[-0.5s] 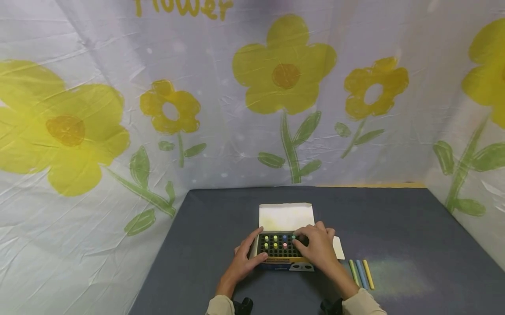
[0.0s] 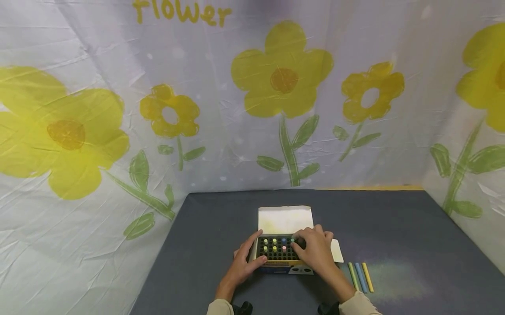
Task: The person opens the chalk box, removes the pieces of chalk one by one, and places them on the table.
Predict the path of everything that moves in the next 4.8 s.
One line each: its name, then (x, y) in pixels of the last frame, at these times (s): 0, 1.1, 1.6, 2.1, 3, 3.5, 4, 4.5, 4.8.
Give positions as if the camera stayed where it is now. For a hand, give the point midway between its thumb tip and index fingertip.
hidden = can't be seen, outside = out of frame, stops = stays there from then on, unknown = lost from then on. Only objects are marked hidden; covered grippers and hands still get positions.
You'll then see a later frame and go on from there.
teal green chalk stick: (293, 241) (292, 241) (293, 235) (301, 234) (344, 247) (370, 265) (375, 275) stops
right hand: (287, 241) (287, 240) (287, 233) (298, 225) (341, 235) (363, 249) (365, 260) (362, 263) (362, 256)

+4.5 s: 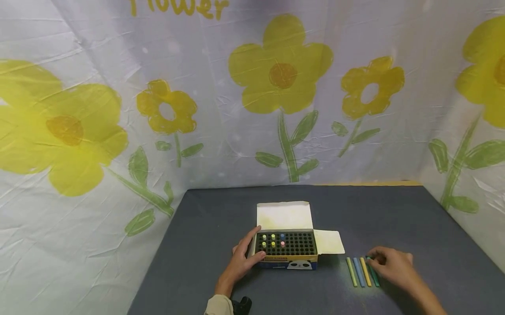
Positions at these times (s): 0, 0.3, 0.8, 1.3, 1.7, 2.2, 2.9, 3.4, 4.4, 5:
pink chalk stick: (282, 244) (282, 244) (282, 244) (282, 244) (282, 244) (282, 244) (283, 245) (282, 242) (300, 234) (333, 236)
right hand: (360, 258) (360, 252) (349, 231) (324, 230) (302, 232) (282, 238) (276, 245) (276, 242) (295, 221) (326, 223)

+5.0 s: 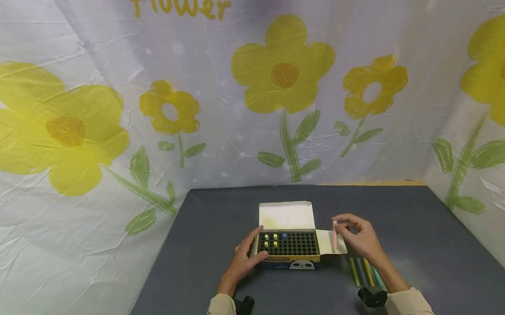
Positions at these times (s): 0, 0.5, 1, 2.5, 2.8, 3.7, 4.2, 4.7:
pink chalk stick: (335, 235) (363, 252) (383, 268) stops
right hand: (328, 222) (354, 238) (371, 253) (349, 233) (330, 231) (288, 236) (279, 236) (279, 236)

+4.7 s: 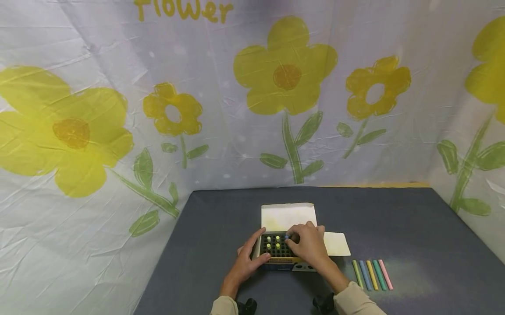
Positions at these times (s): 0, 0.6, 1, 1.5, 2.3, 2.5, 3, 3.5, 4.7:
dark blue chalk stick: (287, 236) (287, 230) (292, 229) (312, 231) (350, 241) (368, 247) (388, 263) (393, 274) (392, 274)
right hand: (281, 237) (281, 230) (288, 221) (307, 219) (346, 227) (361, 233) (377, 248) (379, 258) (369, 238)

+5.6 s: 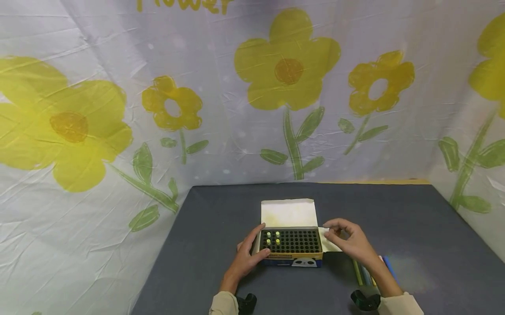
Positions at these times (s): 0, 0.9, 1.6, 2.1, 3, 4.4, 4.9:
bright yellow chalk stick: (278, 242) (278, 242) (278, 241) (278, 241) (283, 234) (362, 244) (392, 258)
right hand: (319, 230) (280, 238) (272, 243) (272, 241) (279, 225) (359, 232) (383, 244)

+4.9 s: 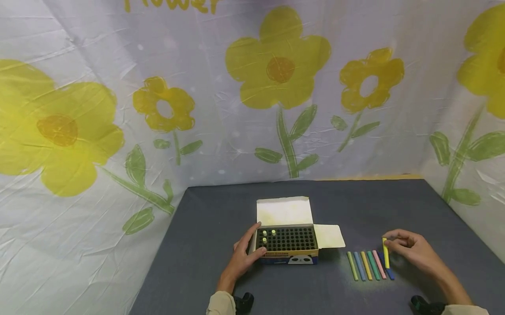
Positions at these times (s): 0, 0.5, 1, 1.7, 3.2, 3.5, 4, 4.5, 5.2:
bright yellow chalk stick: (386, 253) (394, 264) stops
right hand: (377, 239) (381, 249) (378, 252) (360, 228) (277, 233) (272, 233) (270, 232) (268, 230) (268, 222)

